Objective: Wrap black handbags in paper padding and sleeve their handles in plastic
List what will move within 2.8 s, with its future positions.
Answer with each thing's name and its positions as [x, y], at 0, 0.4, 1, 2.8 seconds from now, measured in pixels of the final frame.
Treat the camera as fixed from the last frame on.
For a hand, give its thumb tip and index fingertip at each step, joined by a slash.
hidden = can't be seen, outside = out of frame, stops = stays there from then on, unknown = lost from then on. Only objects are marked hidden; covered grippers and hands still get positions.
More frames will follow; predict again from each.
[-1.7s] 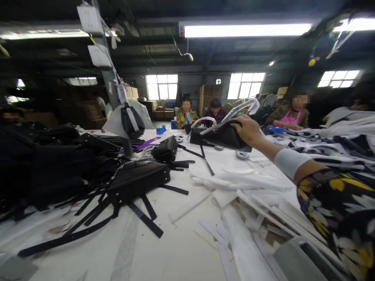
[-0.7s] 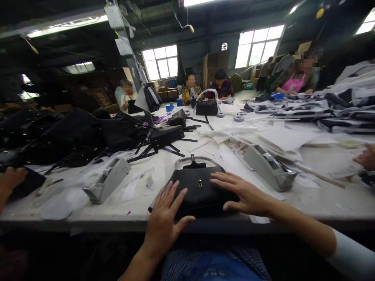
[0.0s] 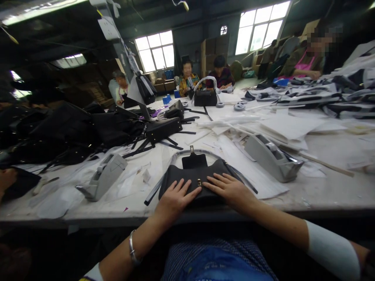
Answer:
left hand: [186, 198]/[201, 188] [194, 212]/[205, 196] [194, 209]/[204, 195] [194, 207]/[204, 194]
right hand: [218, 194]/[203, 183] [215, 201]/[205, 191] [193, 184]/[199, 185] [241, 163]/[236, 174]

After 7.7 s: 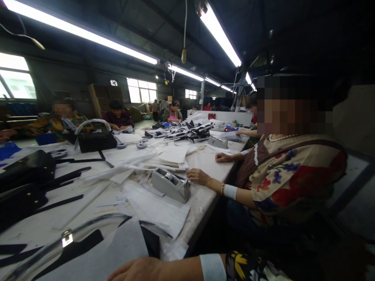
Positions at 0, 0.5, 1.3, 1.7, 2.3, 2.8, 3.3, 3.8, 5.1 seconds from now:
thin white wrapping sheet: hidden [125, 238] outside outside outside outside outside outside outside

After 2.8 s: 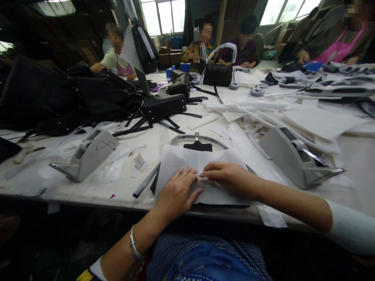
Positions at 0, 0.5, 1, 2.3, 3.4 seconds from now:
black handbag with gold clasp: [200, 178] [199, 178] [198, 178] [199, 179] [201, 170]
left hand: [200, 190]/[199, 179] [200, 191]/[199, 180] [200, 191]/[199, 182] [200, 195]/[200, 182] [194, 163]/[190, 156]
right hand: [211, 179]/[199, 179] [202, 181]/[200, 184] [206, 186]/[201, 181] [210, 196]/[201, 182] [209, 165]/[209, 161]

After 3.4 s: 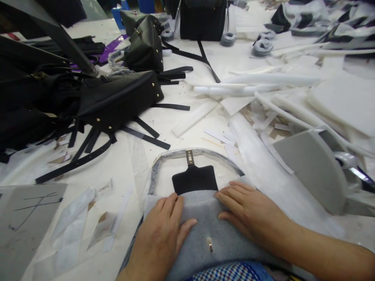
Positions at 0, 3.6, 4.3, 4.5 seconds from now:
black handbag with gold clasp: [208, 234] [206, 247] [209, 245] [207, 239]
thin white wrapping sheet: [208, 230] [203, 249] [209, 245] [207, 242]
right hand: [217, 214]/[214, 200] [221, 260]/[209, 218] [206, 226]/[196, 211] [196, 195]/[195, 192]

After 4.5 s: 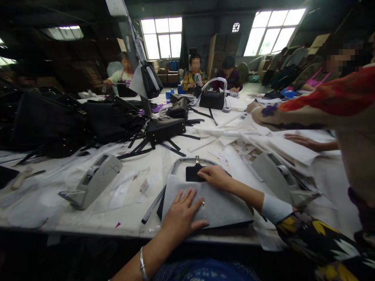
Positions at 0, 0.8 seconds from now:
right hand: [199, 174]/[198, 175] [209, 210]/[201, 206]

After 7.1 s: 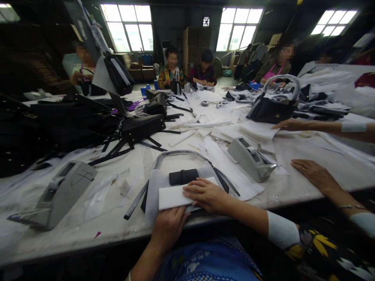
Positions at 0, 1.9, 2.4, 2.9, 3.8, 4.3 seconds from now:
white rectangular foam pad: [185, 194] [188, 194] [191, 186] [191, 188] [194, 191] hidden
long white foam strip: hidden [262, 125] [198, 220] hidden hidden hidden
left hand: [187, 213]/[187, 205] [180, 206]/[195, 191] [188, 204]/[192, 185] [184, 205]/[192, 189] [185, 202]/[203, 195] unknown
right hand: [193, 205]/[183, 194] [273, 141]/[272, 131] [211, 219]/[200, 212] [210, 217]/[198, 213] [254, 207]/[250, 199] [361, 162]/[363, 156]

